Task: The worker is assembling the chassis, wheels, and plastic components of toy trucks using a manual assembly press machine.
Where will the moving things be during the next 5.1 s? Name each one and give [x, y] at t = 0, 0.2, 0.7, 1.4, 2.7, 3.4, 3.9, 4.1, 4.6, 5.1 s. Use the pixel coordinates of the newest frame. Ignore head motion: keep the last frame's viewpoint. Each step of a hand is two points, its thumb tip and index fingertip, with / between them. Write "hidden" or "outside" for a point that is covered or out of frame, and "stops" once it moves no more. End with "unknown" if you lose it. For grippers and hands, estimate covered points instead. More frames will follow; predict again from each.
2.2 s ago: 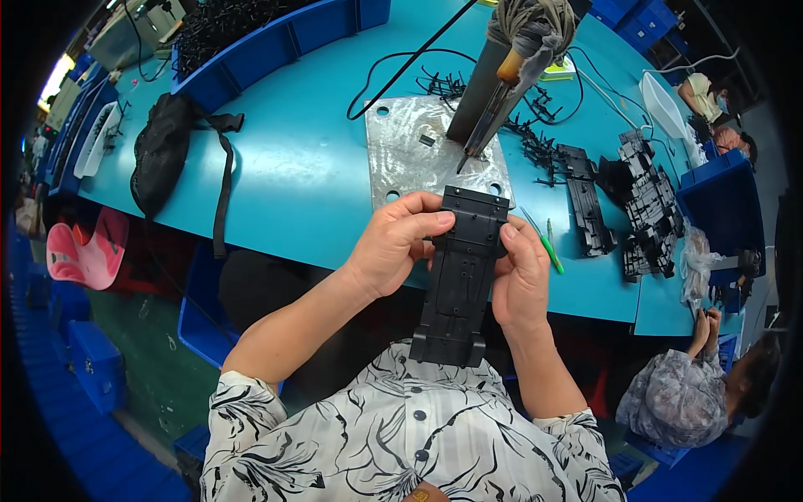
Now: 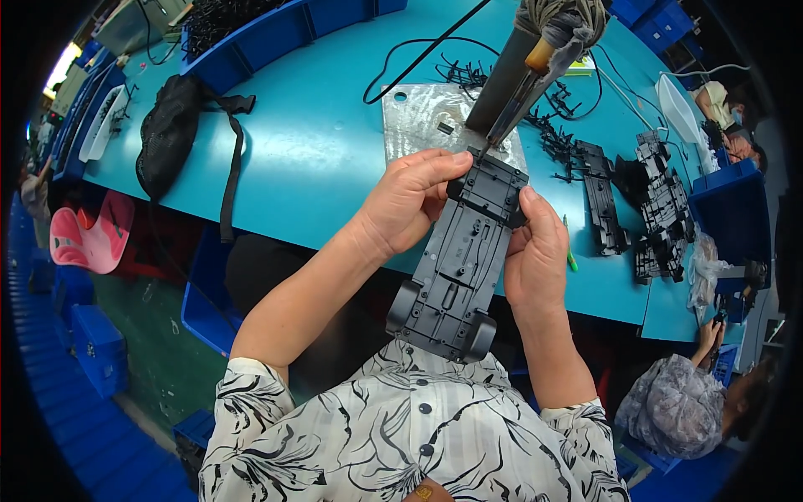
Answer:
black toy truck chassis: [462, 254] [461, 253] [459, 255] [460, 254] [461, 252] [445, 249] [444, 247] stops
left hand: [462, 155]/[460, 168] [463, 154]/[462, 166] [462, 152]/[468, 163] [460, 155]/[468, 168] [464, 150]/[468, 163] [427, 156]/[431, 165] [423, 147]/[431, 158] [421, 145]/[431, 156] stops
right hand: [532, 192]/[512, 190] [532, 191]/[511, 188] [532, 189]/[516, 193] [534, 191]/[515, 194] [538, 190]/[516, 190] [509, 184]/[482, 182] [510, 177]/[479, 177] [509, 170]/[483, 178] stops

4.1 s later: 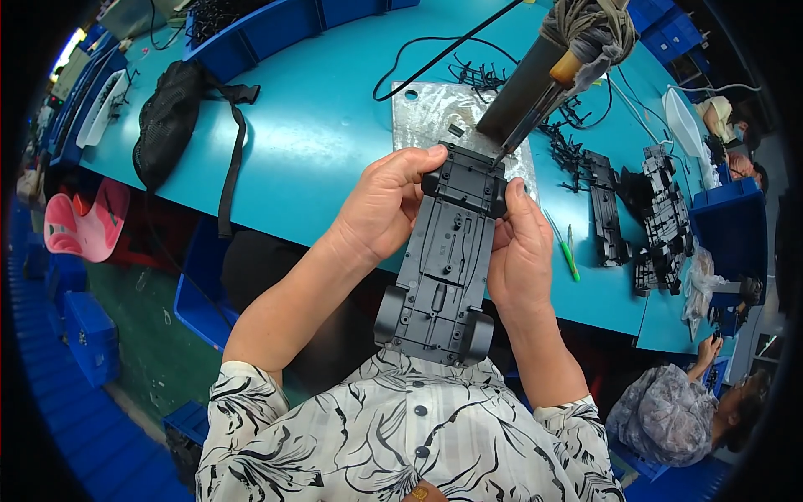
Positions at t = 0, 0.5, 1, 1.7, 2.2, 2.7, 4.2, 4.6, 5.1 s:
black toy truck chassis: [449, 250] [452, 251] [452, 248] [453, 247] [455, 249] [451, 248] [342, 190] [302, 125] [322, 122]
black toy truck chassis: [606, 210] [606, 210] [606, 210] [606, 210] [606, 210] [606, 210] [606, 210] [616, 205] [573, 273]
left hand: [435, 148]/[443, 159] [438, 148]/[446, 159] [439, 146]/[449, 157] [440, 144]/[449, 154] [442, 146]/[452, 156] [440, 145]/[448, 155] [338, 110]/[339, 122] [288, 66]/[285, 81] [403, 214]/[414, 192]
right hand: [522, 179]/[495, 184] [525, 183]/[493, 183] [526, 178]/[495, 181] [527, 176]/[497, 178] [528, 181]/[497, 178] [526, 178]/[494, 177] [580, 232]/[599, 219] [619, 239]/[622, 235] [627, 288]/[615, 287]

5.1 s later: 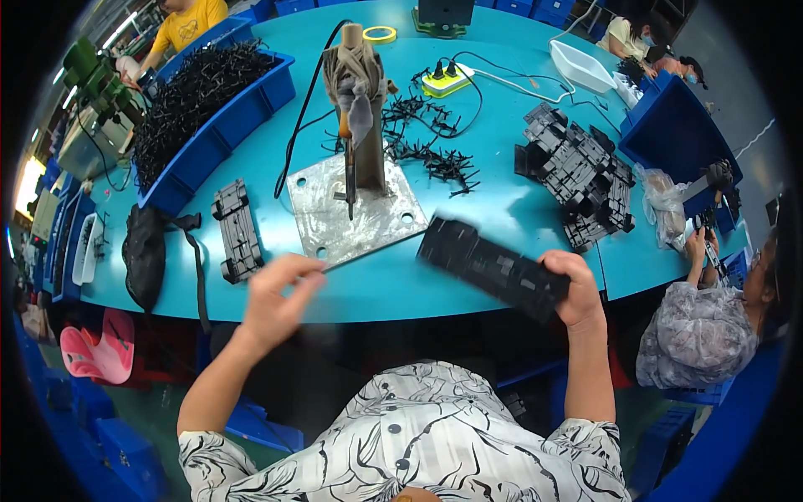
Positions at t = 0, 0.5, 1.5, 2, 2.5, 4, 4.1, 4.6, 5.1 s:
black toy truck chassis: [493, 266] [415, 291] [415, 279] [414, 279] [404, 274] [451, 247] [454, 246] stops
small black plastic frame piece: hidden hidden [481, 194] [485, 184] [505, 234] [457, 289] [459, 289] [459, 299] [453, 303]
left hand: [312, 278]/[313, 259] [388, 307]/[390, 304] [381, 294]/[390, 291] [383, 294]/[390, 291] [380, 286]/[392, 284] [437, 286]/[448, 273] [439, 285]/[450, 275] [442, 279]/[446, 276] [438, 284]/[443, 279]
right hand: [553, 254]/[541, 259] [472, 207]/[473, 195] [505, 187]/[504, 199] [507, 173]/[505, 182] [531, 245]/[526, 248] [444, 306]/[467, 285] [445, 307]/[469, 287] [478, 293]/[480, 288] [468, 292]/[471, 301]

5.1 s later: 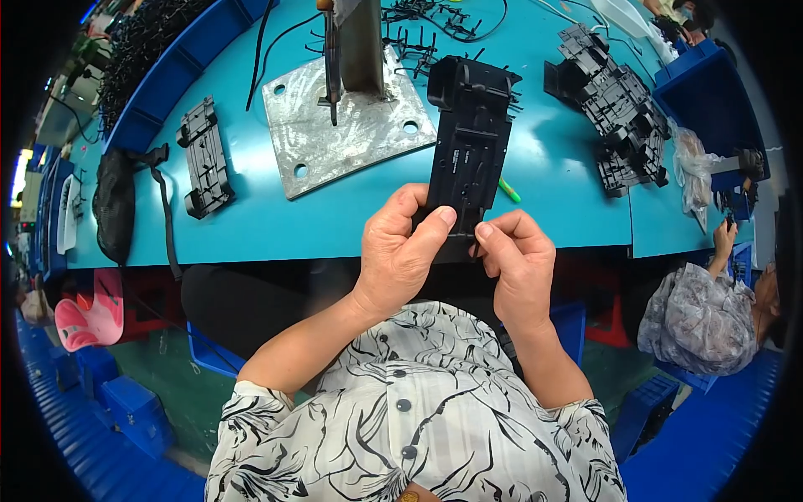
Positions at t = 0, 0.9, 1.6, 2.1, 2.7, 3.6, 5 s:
black toy truck chassis: [468, 158] [487, 160] [480, 173] [469, 143] [506, 176] [466, 159] [452, 182]
small black plastic frame piece: [462, 236] [467, 243] [455, 251] [454, 228] hidden hidden hidden
left hand: [447, 212]/[452, 206] [450, 224]/[453, 216] [442, 224]/[447, 221] [436, 211]/[437, 207] [451, 222]/[455, 210] [433, 223]/[430, 213] [362, 195]/[377, 184]
right hand: [484, 226]/[487, 237] [491, 211]/[490, 195] [470, 218]/[464, 200] [490, 204]/[489, 181] [484, 230]/[481, 211] [467, 205]/[470, 217] [449, 190]/[432, 179]

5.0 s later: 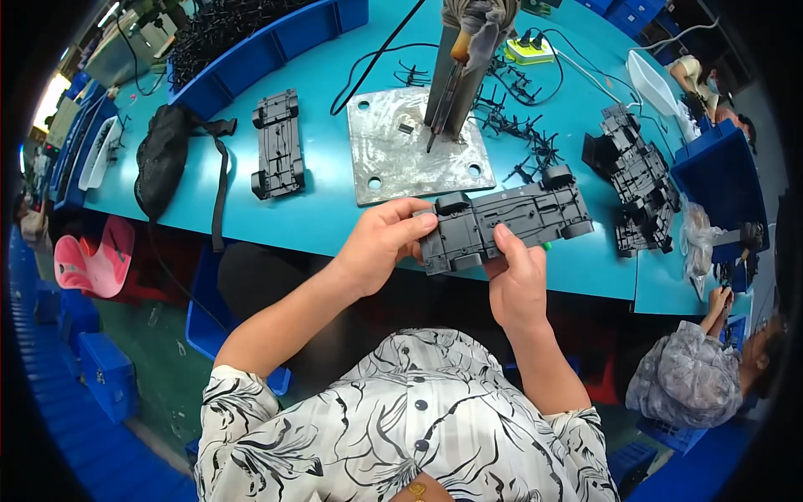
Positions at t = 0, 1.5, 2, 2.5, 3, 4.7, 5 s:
black toy truck chassis: [504, 222] [456, 169] stops
left hand: [432, 217]/[440, 212] [392, 146]/[411, 166] stops
right hand: [501, 229]/[487, 218] [458, 173]/[433, 168] stops

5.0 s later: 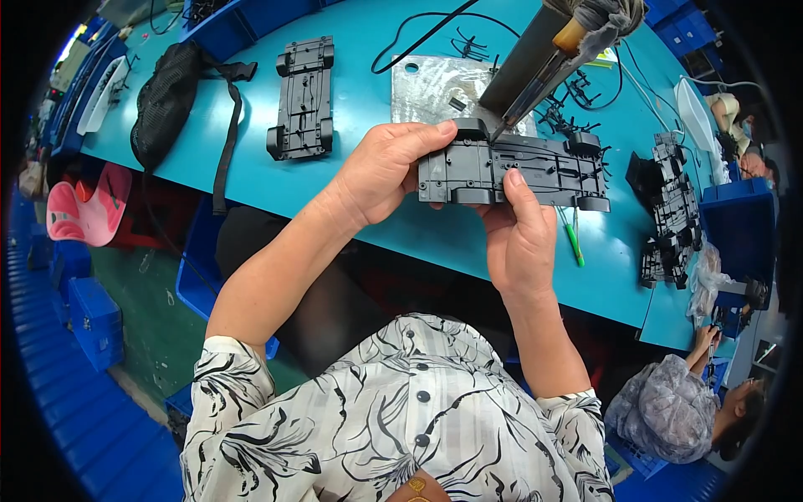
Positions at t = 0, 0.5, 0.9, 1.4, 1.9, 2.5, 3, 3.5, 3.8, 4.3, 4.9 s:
black toy truck chassis: [513, 167] [512, 165] [511, 164] [510, 157] [506, 147] [505, 146] [504, 145] [505, 146] [505, 146] [505, 151] [508, 145]
left hand: [451, 121]/[462, 146] [450, 118]/[462, 142] [449, 121]/[460, 145] [446, 114]/[459, 136] [440, 105]/[455, 124] [437, 105]/[453, 122] [436, 105]/[453, 120] [437, 104]/[451, 122] [436, 104]/[450, 123] [447, 111]/[456, 128] [446, 103]/[455, 120]
right hand: [516, 173]/[492, 155] [515, 169]/[488, 156] [528, 171]/[495, 159] [542, 169]/[498, 155] [541, 155]/[494, 143] [540, 153]/[491, 143] [539, 152]/[489, 145] [539, 151]/[489, 146] [538, 151]/[488, 146] [532, 162]/[499, 160] [531, 153]/[503, 159]

